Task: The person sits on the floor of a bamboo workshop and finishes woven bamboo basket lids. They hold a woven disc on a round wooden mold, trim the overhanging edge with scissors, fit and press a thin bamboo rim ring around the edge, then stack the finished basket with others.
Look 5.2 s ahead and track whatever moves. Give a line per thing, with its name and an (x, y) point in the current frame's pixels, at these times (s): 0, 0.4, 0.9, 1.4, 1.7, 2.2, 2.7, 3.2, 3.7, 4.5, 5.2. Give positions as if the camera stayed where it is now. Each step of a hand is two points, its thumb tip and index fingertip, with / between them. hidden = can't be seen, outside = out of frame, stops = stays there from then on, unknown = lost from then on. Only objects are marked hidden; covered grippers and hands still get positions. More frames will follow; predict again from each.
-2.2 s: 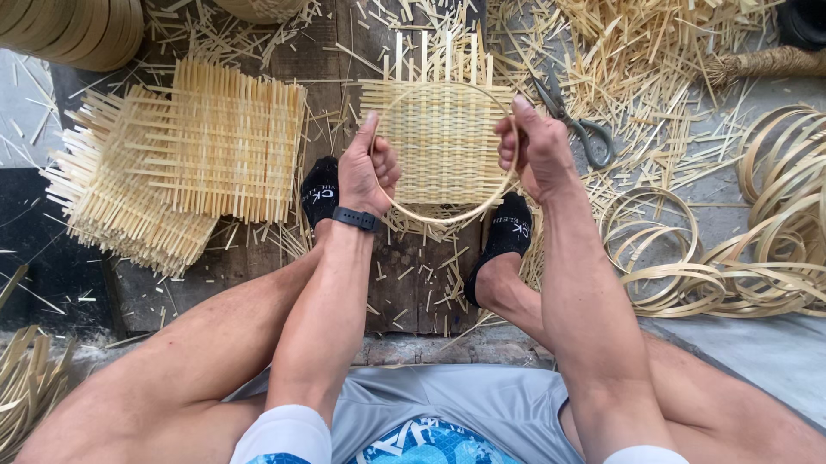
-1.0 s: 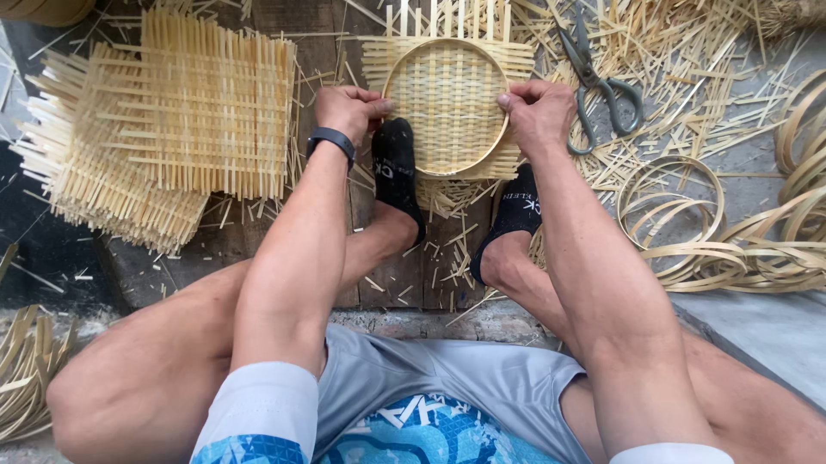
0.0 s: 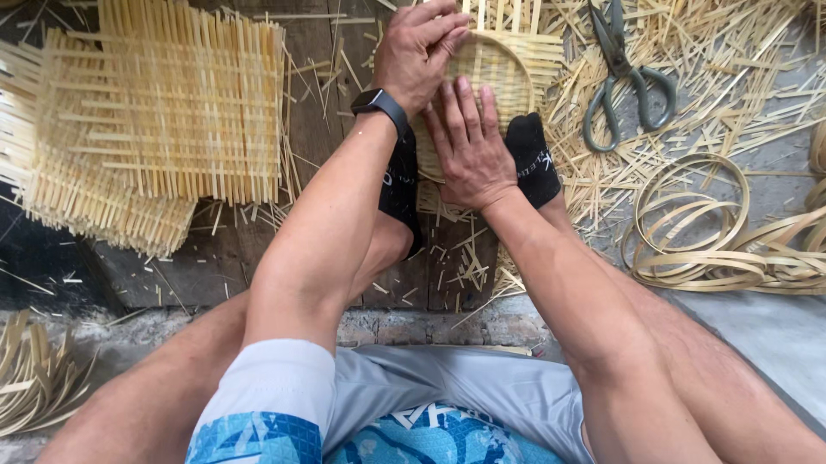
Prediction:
thin bamboo rim ring: (467, 101) (467, 103) (461, 105) (491, 45) (465, 88) (467, 96) (450, 120) (461, 119) (468, 120) (458, 114) (461, 120)
woven bamboo mat: (472, 98) (467, 100) (461, 108) (494, 40) (467, 83) (470, 91) (452, 117) (463, 116) (470, 119) (460, 113) (463, 119)
round wooden mold: hidden hidden hidden hidden (465, 87) (469, 99) (452, 120) (463, 119) (470, 120) (457, 117) (461, 121)
large metal scissors: (621, 72) (621, 72) (621, 72) (621, 72) (621, 72) (613, 95) (574, 115) (556, 95) (563, 113) (555, 90) (557, 94)
left hand: (479, 18)/outside (479, 18)/(479, 19) outside (471, 71)/(459, 20) (467, 162)/(476, 142) (490, 137)/(493, 57) (482, 160)/(463, 75) (496, 159)/(494, 86) (481, 174)/(513, 112) (474, 166)/(491, 93) (474, 161)/(479, 84)
right hand: (437, 153)/(429, 90) (469, 93)/(496, 44) (491, 13)/(495, 46) (762, 134)/(774, 144) (603, 126)/(635, 105) (586, 146)/(593, 133) (557, 138)/(595, 115) (584, 107)/(594, 105) (564, 136)/(602, 118) (558, 108)/(588, 95) (570, 103)/(590, 93)

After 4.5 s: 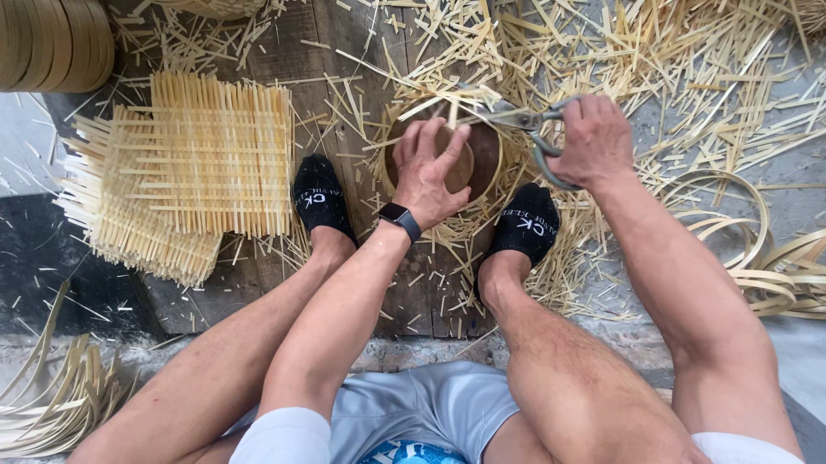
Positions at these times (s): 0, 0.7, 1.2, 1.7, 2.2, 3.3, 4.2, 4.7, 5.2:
thin bamboo rim ring: (444, 150) (447, 154) (453, 148) (448, 157) (440, 157) (441, 160) (443, 170) (451, 175) (447, 176)
woven bamboo mat: (444, 148) (447, 153) (454, 147) (448, 155) (440, 157) (441, 160) (443, 170) (451, 175) (447, 176)
round wooden mold: (444, 152) (447, 155) (453, 153) (448, 160) (441, 157) (442, 163) (444, 172) (452, 179) (447, 180)
large metal scissors: (536, 121) (539, 125) (529, 121) (516, 122) (527, 123) (523, 124) (570, 103) (619, 90) (619, 90)
left hand: (465, 195)/(471, 129) (465, 191)/(457, 121) (473, 185)/(447, 113) (438, 205)/(478, 137) (470, 197)/(451, 121) (468, 211)/(470, 137) (440, 221)/(475, 161) (459, 113)/(445, 112) (401, 148)/(388, 151)
right hand: (547, 138)/(574, 124) (559, 132)/(576, 122) (550, 141)/(578, 122) (553, 131)/(572, 127) (564, 124)/(578, 129) (539, 143)/(571, 124) (584, 121)/(607, 127) (491, 166)/(496, 164) (492, 176)/(499, 175)

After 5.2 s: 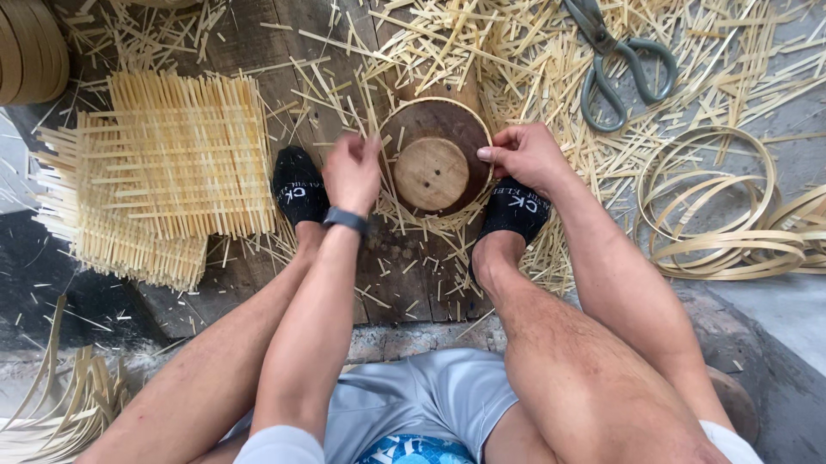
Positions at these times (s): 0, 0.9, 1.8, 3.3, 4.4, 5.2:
thin bamboo rim ring: (434, 156) (430, 148) (420, 129) (409, 66) hidden hidden
woven bamboo mat: (434, 156) (430, 148) (420, 129) (409, 66) hidden hidden
round wooden mold: (434, 160) (432, 145) (435, 139) (600, 110) (603, 109) (426, 118)
left hand: (382, 131)/(370, 135) (406, 180)/(407, 180) (382, 136)/(382, 110) (387, 145)/(410, 121) outside (289, 160)/(211, 130)
right hand: (481, 151)/(488, 150) (483, 150)/(487, 152) (416, 169)/(466, 124) (572, 124)/(649, 77) (583, 111)/(656, 67) (501, 138)/(495, 136)

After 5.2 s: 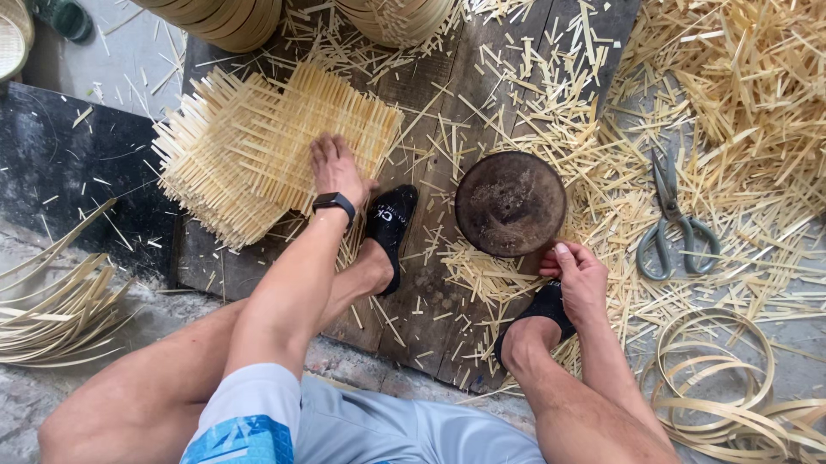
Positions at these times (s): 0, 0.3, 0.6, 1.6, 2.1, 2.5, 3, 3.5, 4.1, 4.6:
woven bamboo mat: (320, 139) (316, 136) (362, 127) (523, 205) (507, 201) (499, 192) (516, 204) stops
thin bamboo rim ring: (716, 360) (716, 360) (716, 360) (716, 360) (716, 360) (716, 360) (671, 274) (616, 335) (600, 255) (563, 275)
left hand: (378, 182)/(333, 131) (346, 162)/(338, 138) (382, 170)/(390, 137) (475, 226)/(489, 182) (476, 258)/(511, 220) (469, 256)/(501, 217) (632, 242)/(655, 207) (546, 205)/(532, 250) (504, 151)/(505, 197) (502, 165)/(498, 202)
right hand: (560, 245)/(554, 242) (563, 244)/(555, 241) (580, 238)/(562, 235) (546, 226)/(556, 219) (540, 227)/(551, 217) (616, 281)/(645, 283) (722, 336)/(717, 327) (754, 276)/(673, 303) (802, 245)/(707, 250) (722, 254)/(668, 292)

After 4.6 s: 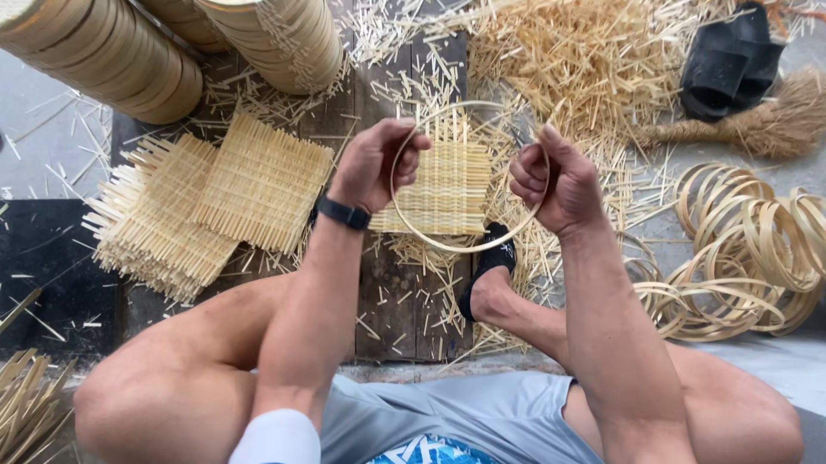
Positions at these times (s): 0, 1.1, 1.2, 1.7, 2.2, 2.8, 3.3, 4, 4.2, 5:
thin bamboo rim ring: (470, 177) (433, 173) (429, 181) (428, 188) (427, 190) (430, 188) (435, 184) (431, 191) stops
left hand: (406, 114)/(411, 140) (383, 158)/(382, 152) (385, 168)/(381, 159) (386, 183)/(379, 174) (387, 185)/(381, 180) (390, 152)/(393, 152) (429, 139)/(431, 139) (428, 141)/(425, 154) (438, 160)/(423, 155) (426, 214)/(424, 186)
right hand: (549, 126)/(534, 163) (485, 165)/(485, 161) (477, 175)/(479, 169) (472, 185)/(474, 180) (469, 185)/(474, 178) (463, 186)/(473, 171) (401, 243)/(405, 197) (442, 148)/(437, 153) (472, 131)/(467, 139) (541, 214)/(558, 193)

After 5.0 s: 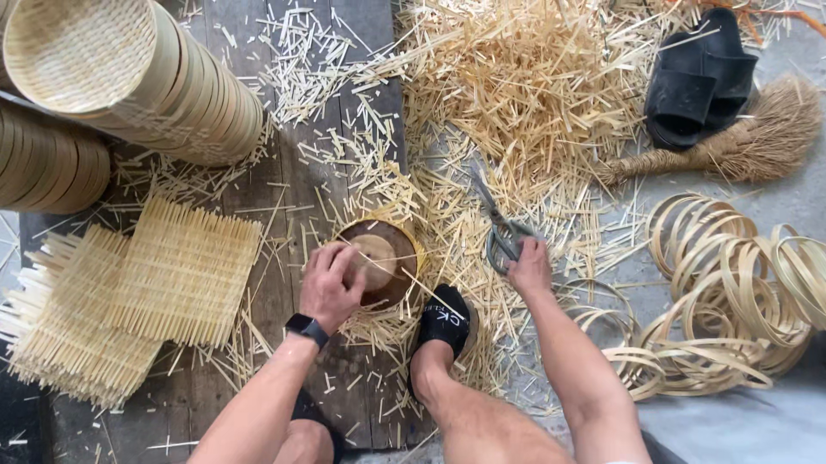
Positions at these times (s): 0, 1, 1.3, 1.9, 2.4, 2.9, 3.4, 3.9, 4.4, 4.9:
round wooden mold: (376, 263) (379, 247) (388, 251) (386, 252) (385, 261) (379, 257) (379, 259) (378, 260) (377, 255) (370, 251)
large metal scissors: (499, 224) (480, 299) (459, 272) (463, 248) (447, 241) (452, 240) (450, 239) (441, 237) (433, 230) (443, 234)
woven bamboo mat: (378, 258) (380, 241) (387, 246) (385, 249) (384, 259) (377, 253) (378, 253) (377, 254) (376, 252) (370, 249)
left hand: (372, 284)/(365, 255) (407, 264)/(361, 219) (417, 264)/(368, 222) (409, 276)/(381, 219) (391, 296)/(399, 230) (403, 284)/(382, 225) (394, 294)/(397, 236) (377, 302)/(406, 251) (394, 289)/(392, 232) (379, 292)/(390, 236)
right hand: (505, 260)/(521, 236) (474, 324)/(496, 302) (461, 296)/(485, 289) (475, 264)/(494, 256) (470, 256)/(481, 249) (478, 245)/(484, 243) (472, 243)/(482, 244) (455, 252)/(469, 236) (464, 246)/(473, 234) (465, 240)/(474, 236)

